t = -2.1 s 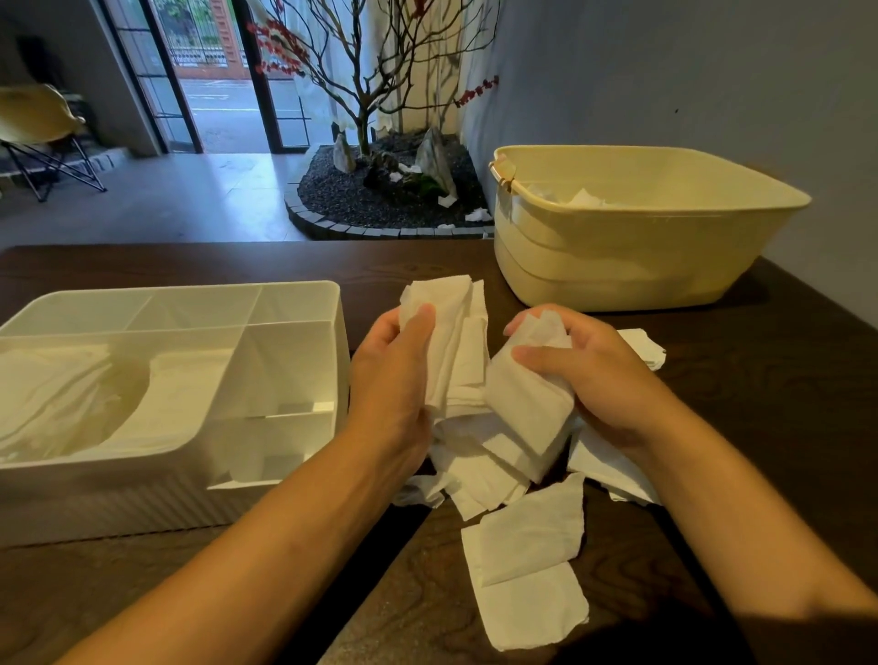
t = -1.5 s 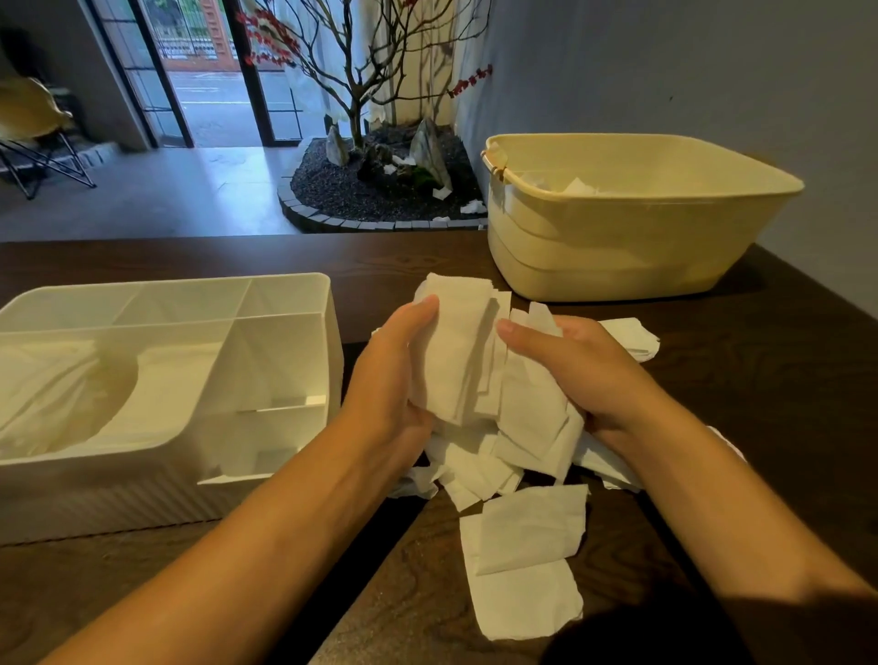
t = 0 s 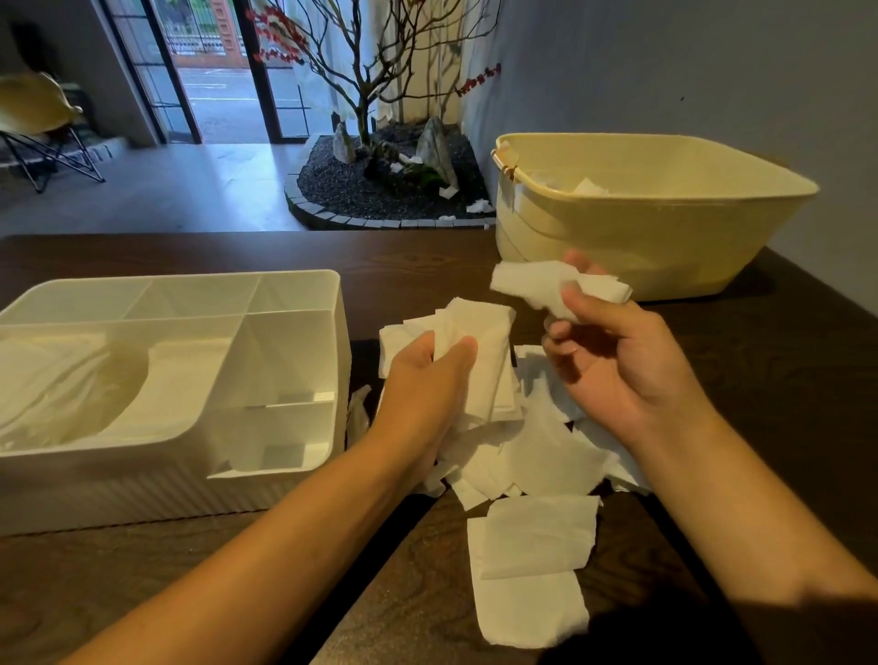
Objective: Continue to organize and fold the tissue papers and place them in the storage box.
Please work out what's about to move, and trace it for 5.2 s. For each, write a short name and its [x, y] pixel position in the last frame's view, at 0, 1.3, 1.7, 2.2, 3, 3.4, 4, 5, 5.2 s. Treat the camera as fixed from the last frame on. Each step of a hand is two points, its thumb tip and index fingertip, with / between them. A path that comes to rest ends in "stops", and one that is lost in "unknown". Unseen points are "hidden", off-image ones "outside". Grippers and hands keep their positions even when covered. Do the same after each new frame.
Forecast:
stack of folded white tissues: [477, 357] [462, 341] [487, 355] [499, 345] [517, 374] [501, 368] [486, 361] [465, 348] [467, 347]
folded white tissue: [556, 285] [502, 368] [501, 373] hidden hidden hidden hidden hidden hidden
left hand: [467, 339]/[474, 327] [446, 310]/[456, 337] [458, 312]/[481, 318] [491, 330]/[505, 317] [529, 373]/[532, 338] [514, 361]/[518, 359] [486, 343]/[489, 339] [461, 342]/[466, 316] [463, 340]/[464, 310]
right hand: [562, 295]/[558, 258] [504, 341]/[501, 342] [501, 324]/[499, 321] [512, 290]/[521, 358] [519, 350]/[517, 315] [527, 365]/[551, 353] [540, 465]/[510, 355] [541, 398]/[493, 353] [563, 440]/[493, 394]

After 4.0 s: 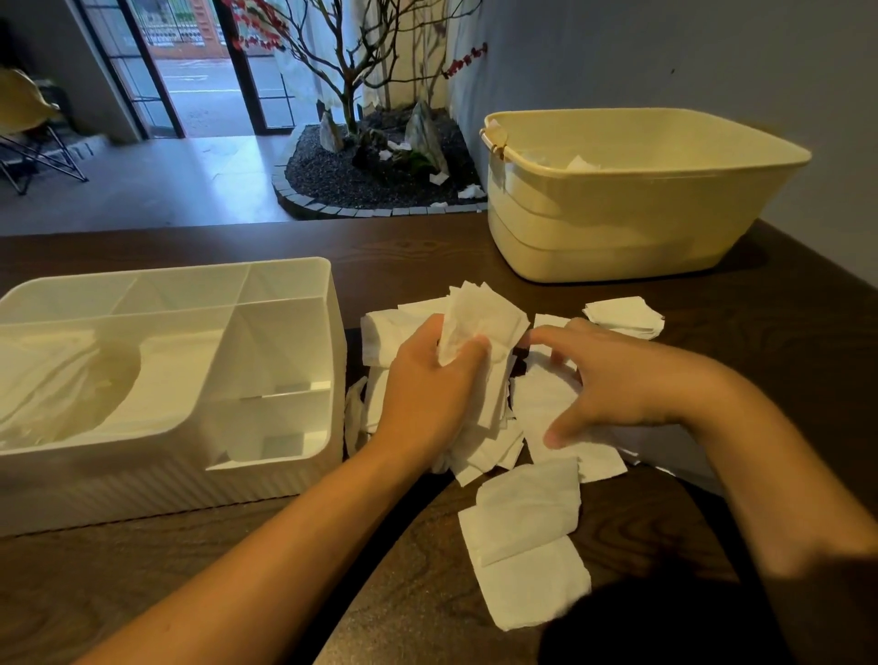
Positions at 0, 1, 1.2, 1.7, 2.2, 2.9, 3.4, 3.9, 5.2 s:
stack of folded white tissues: [483, 343] [462, 331] [463, 329] [464, 332] [464, 331] [469, 332] [451, 328] [458, 325] [536, 370]
folded white tissue: [565, 428] [549, 425] [549, 425] [598, 474] [615, 490] [610, 472] [546, 340] [510, 395] hidden
left hand: [482, 325]/[486, 320] [457, 325]/[461, 298] [459, 323]/[459, 292] [458, 323]/[459, 296] [457, 322]/[463, 301] [463, 322]/[465, 295] [444, 323]/[457, 303] [451, 324]/[462, 301] [526, 363]/[537, 323]
right hand: [541, 444]/[507, 336] [539, 378]/[489, 334] [562, 418]/[492, 375] [546, 422]/[532, 431] [568, 449]/[538, 450] [572, 413]/[540, 427] [546, 300]/[524, 286] [492, 374]/[485, 325] [589, 398]/[609, 361]

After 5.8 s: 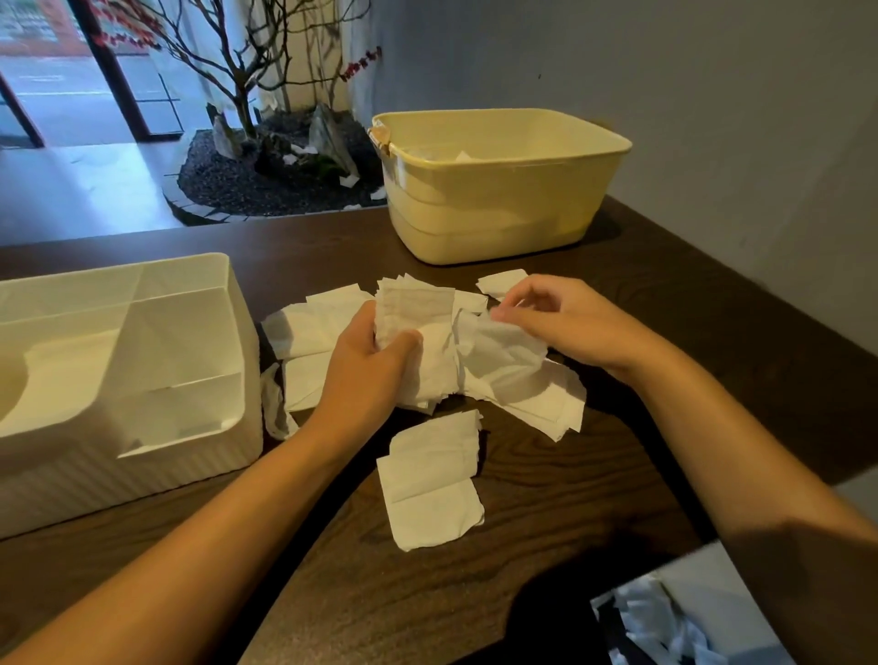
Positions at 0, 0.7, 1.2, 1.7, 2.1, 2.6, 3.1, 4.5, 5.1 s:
stack of folded white tissues: [418, 336] [411, 335] [406, 333] [404, 331] [404, 332] [407, 331] [387, 322] [403, 321] [431, 328]
folded white tissue: [499, 357] [480, 376] [487, 352] [488, 381] [488, 383] [491, 381] [475, 344] hidden hidden
small pile of white tissues: [551, 400] [551, 400] [551, 400] [551, 400] [551, 400] [551, 400] [551, 400] [518, 374] [460, 333]
left hand: [410, 333]/[412, 299] [404, 332]/[411, 301] [397, 323]/[394, 292] [395, 322]/[393, 291] [396, 319]/[393, 289] [399, 319]/[397, 290] [371, 309]/[376, 291] [392, 315]/[383, 287] [400, 293]/[400, 281]
right hand: [490, 310]/[494, 316] [489, 301]/[489, 322] [518, 289]/[502, 262] [510, 338]/[487, 299] [476, 343]/[466, 305] [479, 357]/[489, 344] [487, 286]/[477, 289] [481, 347]/[490, 328] [439, 304]/[424, 274]

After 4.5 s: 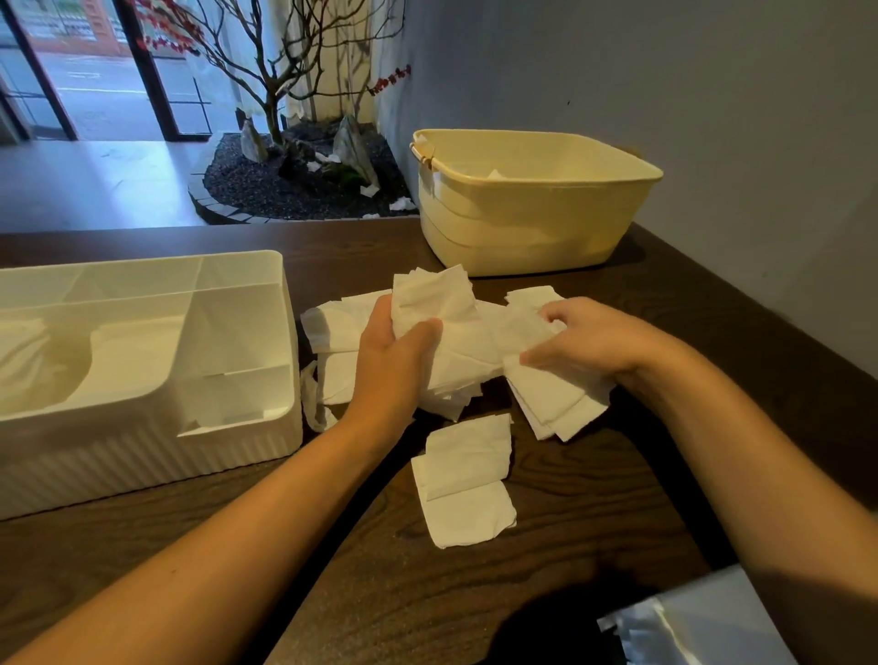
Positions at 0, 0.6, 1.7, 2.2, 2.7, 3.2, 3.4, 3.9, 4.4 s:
stack of folded white tissues: [442, 326] [469, 334] [577, 355] [582, 351] [564, 351] [425, 294] [316, 248] [83, 239] [100, 282]
small pile of white tissues: [551, 384] [502, 340] hidden hidden hidden hidden hidden hidden hidden
left hand: [432, 320]/[424, 293] [442, 299]/[440, 289] [553, 393]/[548, 323] [540, 363]/[543, 273] [546, 358]/[548, 295] [416, 299]/[412, 275] [301, 264]/[302, 256] [46, 255]/[59, 270] [75, 295]/[93, 294]
right hand: [514, 356]/[521, 340] [479, 312]/[467, 283] [595, 382]/[589, 320] [607, 355]/[612, 301] [582, 360]/[576, 305] [457, 272]/[464, 241] [363, 213]/[376, 195] [152, 210]/[180, 149] [173, 257]/[199, 209]

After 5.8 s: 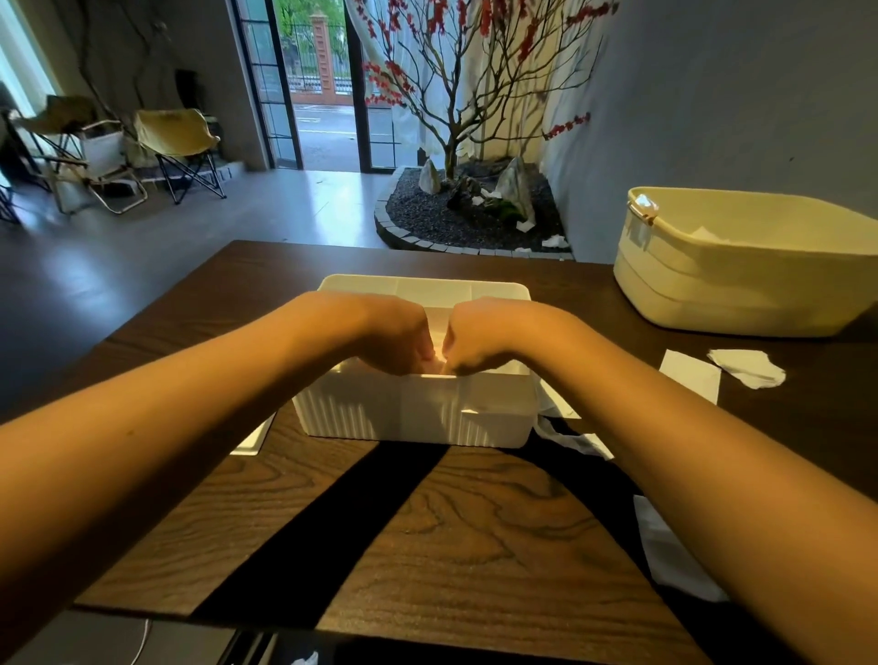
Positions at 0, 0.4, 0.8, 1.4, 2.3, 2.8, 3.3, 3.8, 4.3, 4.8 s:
unfolded white tissue sheet: [675, 551] [675, 551] [687, 524] [671, 445] [652, 412] [653, 408] [658, 403] hidden hidden hidden
bunch of loose white tissues: [595, 381] [595, 381] [595, 381] [595, 381] [665, 404] [657, 403] [655, 387] [644, 383] [661, 374] [667, 377]
left hand: [431, 365]/[430, 369] [492, 334]/[492, 302] [686, 492]/[650, 449] [643, 404]/[648, 403] [689, 384]/[656, 357] [637, 382]/[651, 368] [637, 388]/[631, 382] [632, 368]/[637, 345] [630, 373]/[660, 338] [637, 384]/[643, 341]
right hand: [446, 363]/[465, 370] [521, 320]/[506, 301] [675, 473]/[673, 441] [695, 409]/[698, 406] [693, 346]/[679, 346] [692, 351]/[679, 345] [689, 346]/[671, 350] [677, 391]/[654, 376] [687, 364]/[670, 345] [680, 364]/[672, 326]

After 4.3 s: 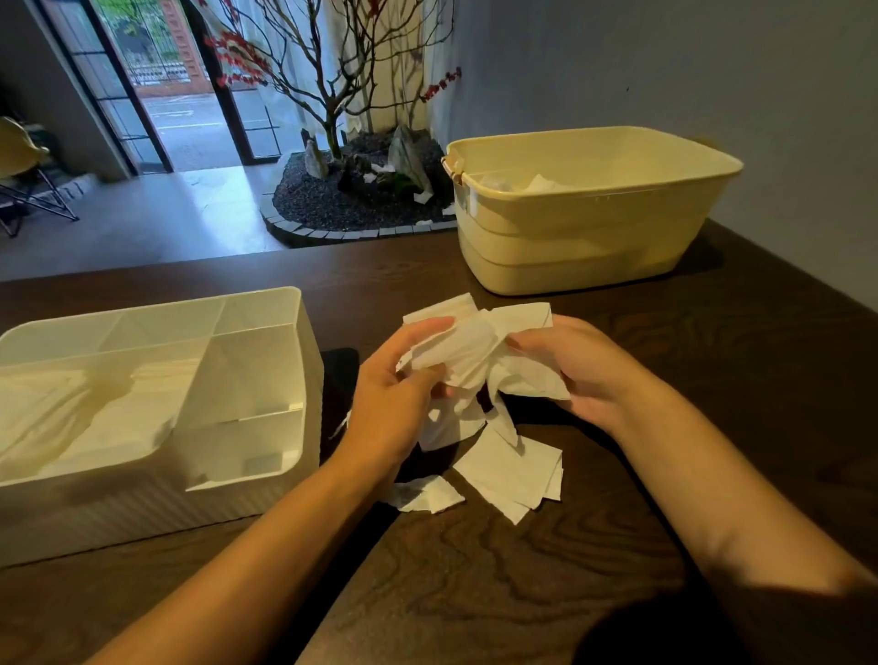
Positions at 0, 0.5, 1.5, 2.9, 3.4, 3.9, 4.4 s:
bunch of loose white tissues: [480, 359] [477, 362] [470, 384] [453, 378] [456, 385] [454, 399] [442, 391]
left hand: [440, 369]/[459, 322] [449, 380]/[446, 328] [439, 347]/[447, 339] [401, 329]/[422, 324] [406, 332]/[432, 332] [455, 359]/[466, 334] [435, 360]/[441, 336]
right hand: [504, 342]/[487, 322] [489, 346]/[475, 303] [478, 327]/[491, 365] [483, 330]/[468, 331] [468, 337]/[454, 343] [454, 345]/[443, 342] [476, 429]/[450, 398]

